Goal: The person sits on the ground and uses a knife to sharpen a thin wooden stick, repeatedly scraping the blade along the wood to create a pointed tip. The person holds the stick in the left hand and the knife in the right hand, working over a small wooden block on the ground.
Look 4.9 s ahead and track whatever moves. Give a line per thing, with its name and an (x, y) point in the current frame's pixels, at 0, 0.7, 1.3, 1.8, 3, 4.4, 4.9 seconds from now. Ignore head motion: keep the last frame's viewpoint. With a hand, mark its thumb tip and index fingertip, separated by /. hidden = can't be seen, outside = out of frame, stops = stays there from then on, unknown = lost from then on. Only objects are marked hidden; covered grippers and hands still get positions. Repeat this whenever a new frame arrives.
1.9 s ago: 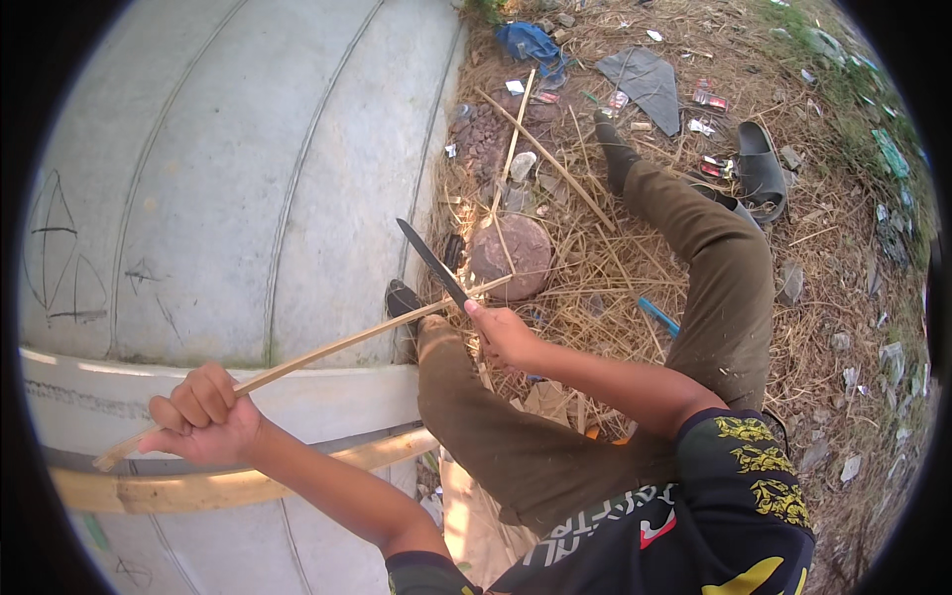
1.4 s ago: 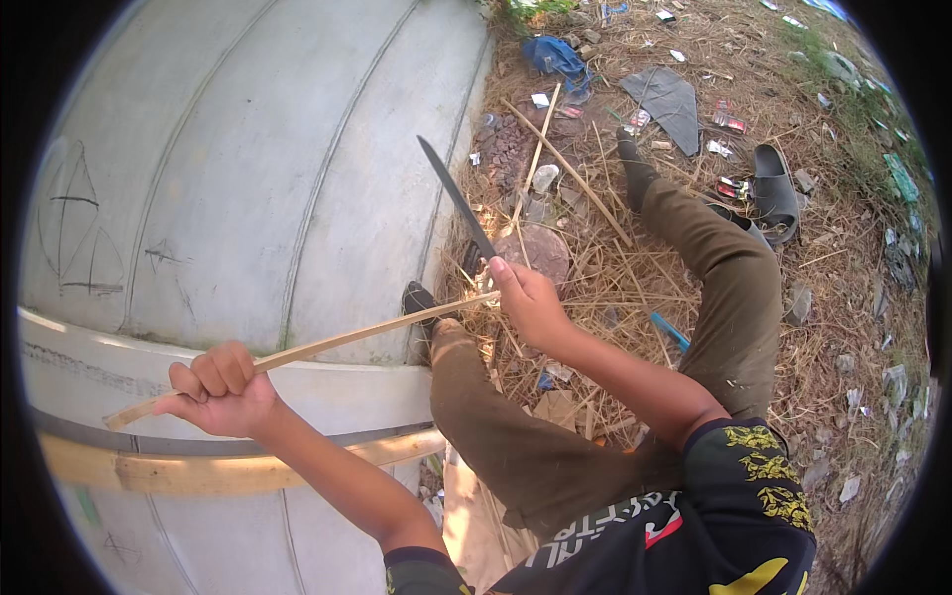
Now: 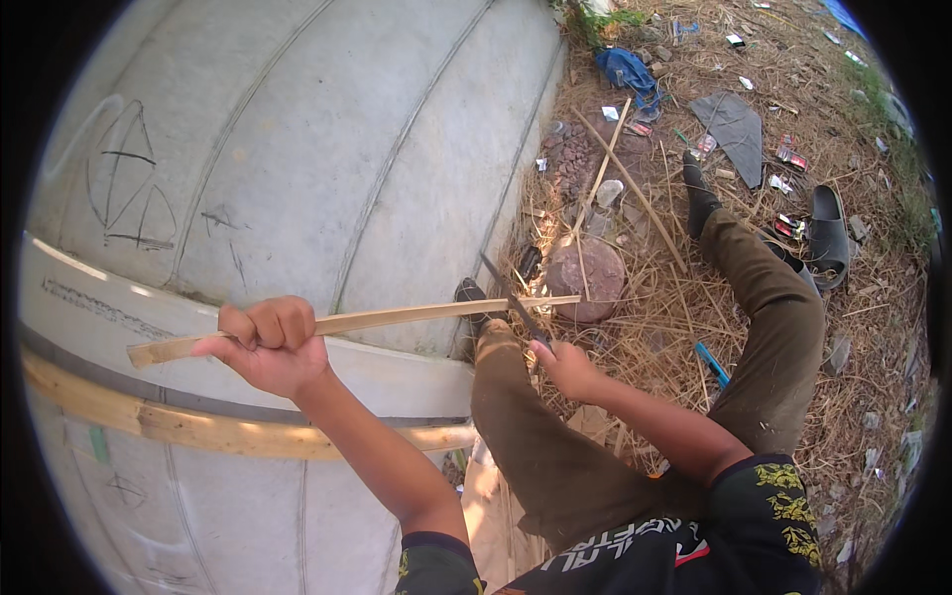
long thin bamboo stick: (354, 320) (361, 336) (366, 334) (371, 333) (393, 329) (343, 331) (319, 380)
large black knife: (518, 306) (512, 312) (480, 302) (474, 306) (555, 308) (492, 292) (542, 315)
left hand: (192, 350)/(247, 344) (194, 375)/(245, 366) (196, 372)/(251, 362) (191, 372)/(249, 362) (193, 369)/(247, 369) (203, 342)/(276, 334) (246, 374)/(324, 362)
right hand: (541, 331)/(553, 353) (535, 346)/(548, 369) (530, 338)/(547, 357) (517, 346)/(533, 359) (562, 336)/(574, 347) (542, 321)/(555, 356) (577, 340)/(597, 370)

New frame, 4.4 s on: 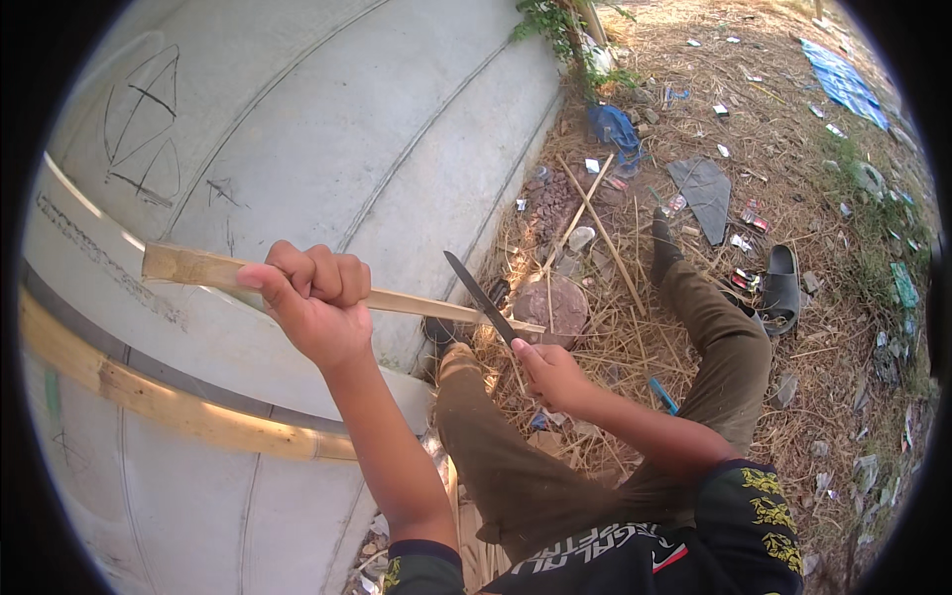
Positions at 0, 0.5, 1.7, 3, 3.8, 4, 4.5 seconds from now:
long thin bamboo stick: (375, 299) (354, 334) (312, 333) (307, 349) (300, 341) (317, 306) (312, 321)
large black knife: (483, 302) (521, 331) (565, 293) (635, 291) (591, 203) (520, 328) (505, 355)
left hand: (237, 279)/(301, 294) (287, 314)/(352, 324) (271, 329)/(335, 344) (249, 365)/(320, 362) (251, 341)/(324, 350) (265, 314)/(346, 323) (235, 314)/(306, 319)
right hand: (525, 333)/(532, 366) (551, 356)/(566, 385) (565, 361)/(558, 383) (556, 347)/(547, 379) (602, 289)/(581, 324) (545, 371)/(548, 387) (516, 380)/(527, 405)

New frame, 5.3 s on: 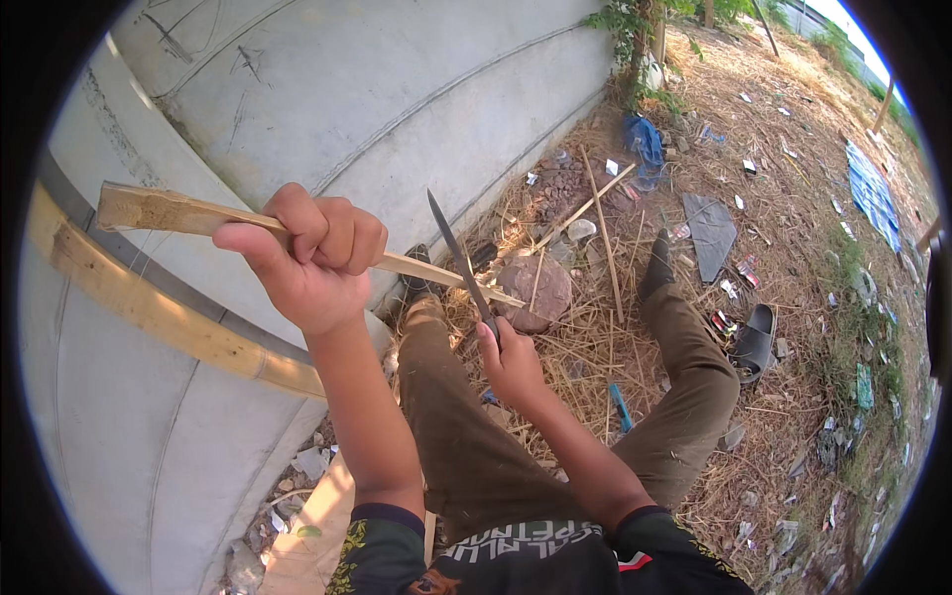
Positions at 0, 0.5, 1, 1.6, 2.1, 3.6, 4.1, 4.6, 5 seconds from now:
long thin bamboo stick: (320, 242) (346, 249) (380, 294) (296, 333) (332, 350) (482, 252) (418, 223) (438, 223) (435, 225)
large black knife: (464, 265) (534, 305) (526, 265) (514, 283) (644, 147) (686, 261) (674, 294) (516, 288) (513, 284)
left hand: (201, 248)/(295, 255) (210, 189)/(279, 214) (163, 166)/(268, 194) (117, 240)/(235, 259) (188, 319)/(278, 307) (174, 177)/(322, 198) (150, 178)/(266, 188) (167, 170)/(292, 177) (162, 173)/(283, 187)
right hand: (486, 326)/(493, 341) (532, 322)/(537, 338) (531, 307)/(529, 326) (530, 340)/(530, 364) (597, 274)/(575, 295) (578, 300)/(556, 325) (579, 302)/(561, 325) (540, 322)/(532, 349) (527, 326)/(521, 350)

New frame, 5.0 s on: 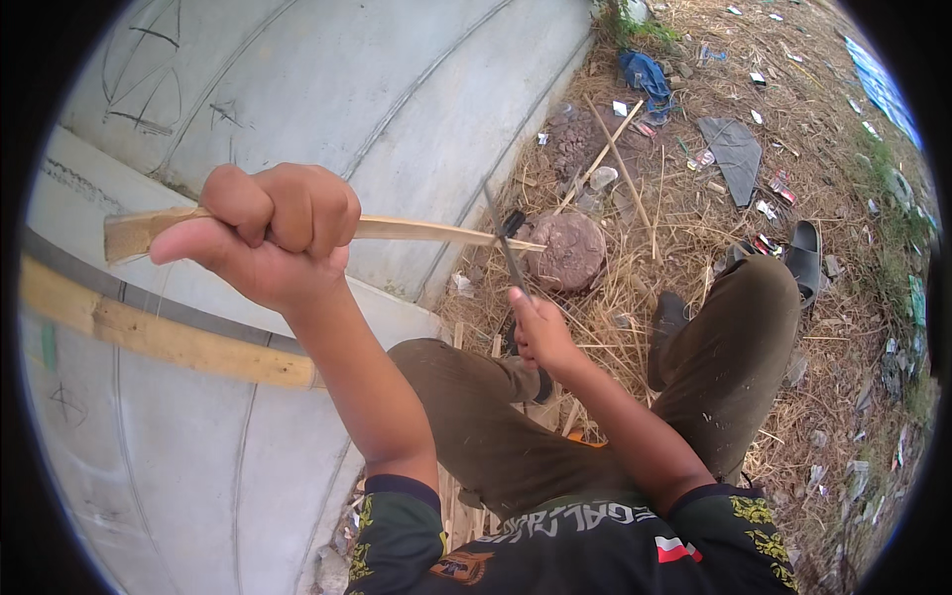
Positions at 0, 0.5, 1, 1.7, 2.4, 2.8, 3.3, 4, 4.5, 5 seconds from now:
long thin bamboo stick: (364, 226) (345, 238) (352, 251) (362, 275) (373, 315) (369, 316) (355, 330) (365, 343) (398, 356) (383, 343)
large black knife: (509, 254) (523, 263) (580, 212) (503, 248) (511, 298) (517, 198) (530, 175) (519, 226) (537, 217) (545, 246)
left hand: (150, 262)/(241, 238) (149, 285)/(236, 255) (152, 307)/(236, 272) (157, 358)/(242, 308) (186, 420)/(242, 381) (177, 404)/(231, 384) (202, 421)/(250, 390) (216, 444)/(274, 405) (251, 496)/(320, 448) (228, 460)/(290, 413)
right hand: (531, 291)/(533, 317) (540, 262)/(543, 296) (545, 289)/(535, 296) (519, 294)/(532, 308) (519, 320)/(531, 340) (532, 270)/(536, 292) (535, 277)/(528, 306) (536, 274)/(540, 304) (561, 292)/(562, 327) (559, 301)/(568, 324)

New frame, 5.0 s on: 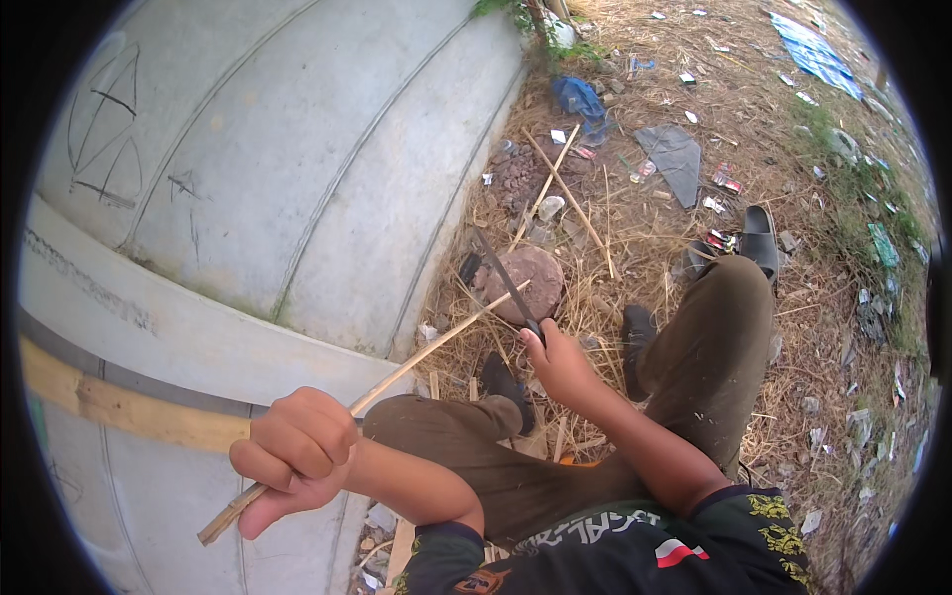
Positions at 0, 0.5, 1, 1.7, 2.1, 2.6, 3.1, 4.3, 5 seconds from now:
long thin bamboo stick: (366, 399) (368, 382) (378, 388) (388, 383) (398, 389) (397, 397) (391, 395) (398, 387) (369, 372)
large black knife: (507, 283) (490, 315) (472, 310) (541, 321) (623, 236) (586, 264) (500, 307) (492, 309) (536, 220)
left hand: (235, 526)/(288, 475) (206, 490)/(261, 449) (215, 493)/(270, 452) (229, 529)/(279, 473) (259, 552)/(300, 500) (274, 565)/(325, 513) (256, 552)/(308, 491) (246, 543)/(300, 481) (194, 481)/(250, 447)
right hand: (529, 334)/(541, 353) (507, 351)/(520, 356) (502, 350)/(514, 357) (535, 345)/(532, 371) (555, 309)/(543, 335) (540, 337)/(535, 361) (531, 348)/(531, 378) (524, 343)/(529, 362) (530, 296)/(525, 323)

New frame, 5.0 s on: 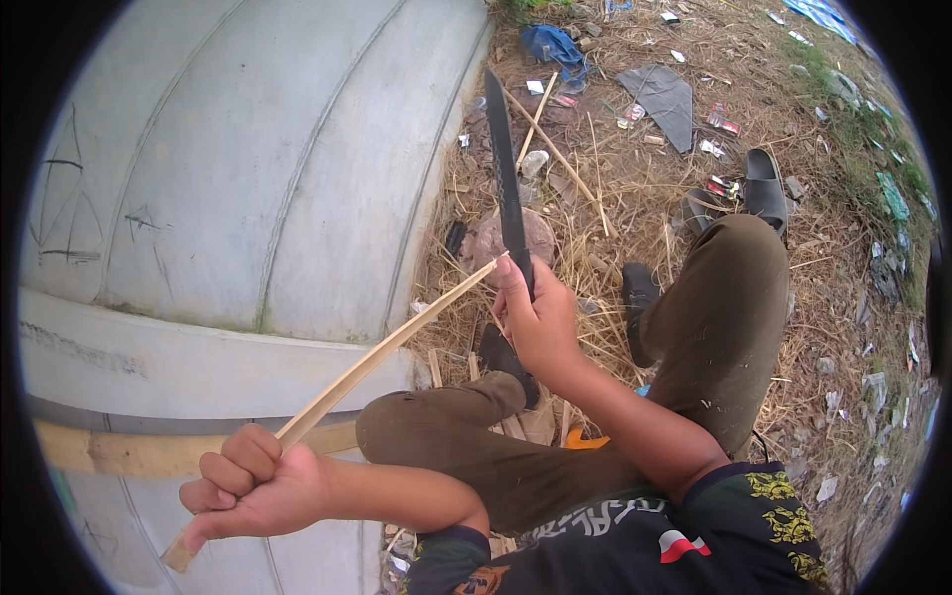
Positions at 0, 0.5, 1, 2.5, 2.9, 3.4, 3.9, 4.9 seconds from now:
long thin bamboo stick: (330, 397) (325, 406) (317, 412) (335, 422) (344, 410) (334, 409) (329, 406) (318, 424)
large black knife: (507, 186) (513, 177) (476, 260) (519, 188) (522, 175) (569, 207) (513, 184) (564, 222)
left hand: (186, 541)/(227, 496) (194, 544)/(231, 495) (202, 543)/(236, 493) (227, 577)/(285, 536) (222, 571)/(283, 534) (213, 555)/(278, 519) (214, 555)/(262, 519) (223, 564)/(282, 524)
right hand: (508, 275)/(508, 303) (503, 314)/(510, 332) (490, 341)/(505, 339) (521, 313)/(508, 344) (523, 316)/(517, 341) (521, 320)/(509, 346) (521, 298)/(517, 318) (495, 337)/(505, 344)

